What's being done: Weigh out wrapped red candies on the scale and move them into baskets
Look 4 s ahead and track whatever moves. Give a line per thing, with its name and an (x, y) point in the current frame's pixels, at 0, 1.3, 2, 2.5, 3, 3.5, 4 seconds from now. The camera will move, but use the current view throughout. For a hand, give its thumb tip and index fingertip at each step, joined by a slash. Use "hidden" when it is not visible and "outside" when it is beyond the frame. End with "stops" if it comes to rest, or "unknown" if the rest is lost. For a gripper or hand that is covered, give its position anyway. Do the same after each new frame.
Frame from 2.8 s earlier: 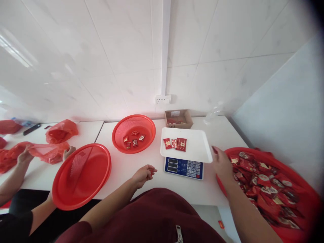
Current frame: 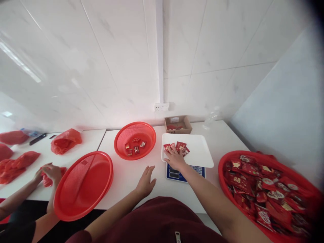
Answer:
white and red candy packet: hidden (247, 182) (177, 190) (176, 189) (185, 158) (168, 140) (168, 140)
left hand: (153, 180)/(155, 167) (157, 182)/(161, 173) (175, 187)/(173, 188) (176, 191)/(174, 191) (167, 186)/(166, 180) (166, 186)/(165, 181) (168, 188)/(167, 183)
right hand: (166, 159)/(165, 151) (248, 184)/(250, 183) (178, 188)/(180, 193) (176, 188)/(179, 194) (189, 163)/(187, 165) (215, 176)/(220, 170) (220, 182)/(223, 174)

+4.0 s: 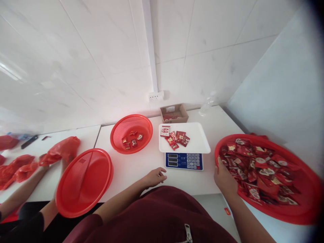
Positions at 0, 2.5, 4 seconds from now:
small red plastic basket: (132, 134) (128, 139) (133, 146)
red and white wrapped candy: (173, 136) (173, 136) (150, 128)
left hand: (167, 178)/(166, 173) (144, 152)/(144, 150) (151, 130)/(150, 130)

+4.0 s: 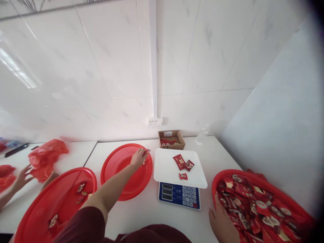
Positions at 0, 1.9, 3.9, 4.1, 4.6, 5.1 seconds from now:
red candy with pale lettering: hidden hidden (235, 207) (204, 191) (169, 180) (169, 166)
light red wrapped candy: hidden hidden hidden hidden (183, 207) (186, 200)
left hand: (147, 154)/(146, 154) (134, 170)/(134, 169) (159, 186)/(163, 185) (174, 196)/(175, 193) (174, 179)/(173, 186) (166, 193)/(164, 196)
right hand: (213, 208)/(217, 197) (222, 205)/(219, 195) (231, 201)/(232, 196) (208, 197)/(207, 189) (184, 199)/(183, 191) (185, 195)/(187, 191)

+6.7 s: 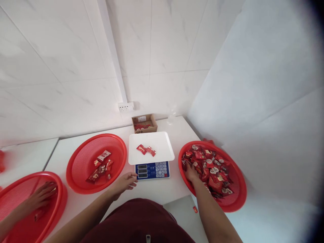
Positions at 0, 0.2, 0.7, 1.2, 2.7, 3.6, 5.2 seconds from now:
dark red candy with white oval: hidden hidden (198, 163) (153, 170) (130, 152) (130, 150) (138, 153)
red KitKat packet: hidden hidden hidden hidden (143, 178) (143, 156) (143, 156)
left hand: (139, 178)/(138, 177) (138, 178)/(137, 177) (139, 178)/(138, 178) (146, 176)/(146, 173) (146, 175)/(144, 177) (138, 162)/(138, 149) (127, 177)/(129, 168)
right hand: (183, 168)/(186, 161) (184, 167)/(186, 161) (196, 164)/(199, 160) (154, 170)/(155, 164) (146, 179)/(147, 183) (178, 171)/(180, 165) unknown

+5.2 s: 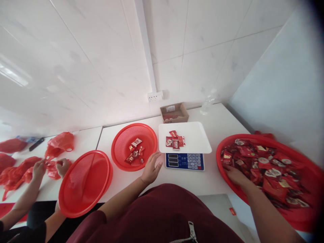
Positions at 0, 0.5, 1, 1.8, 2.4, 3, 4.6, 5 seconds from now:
small red wrapped candy: hidden hidden (227, 161) (186, 141) stops
dark red wrapped candy: hidden hidden hidden hidden (232, 162) (189, 168) hidden hidden

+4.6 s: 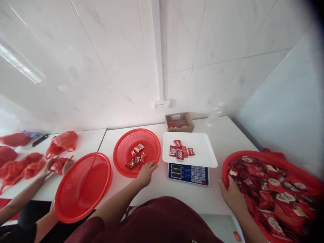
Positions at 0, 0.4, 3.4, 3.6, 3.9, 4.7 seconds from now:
red KitKat packet: (180, 155) (180, 155) (180, 155) (180, 155) (180, 154) (171, 141)
left hand: (149, 172)/(158, 165) (145, 169)/(154, 164) (119, 153)/(125, 145) (149, 150)/(150, 143) (186, 163)/(183, 145) (174, 140)/(172, 140)

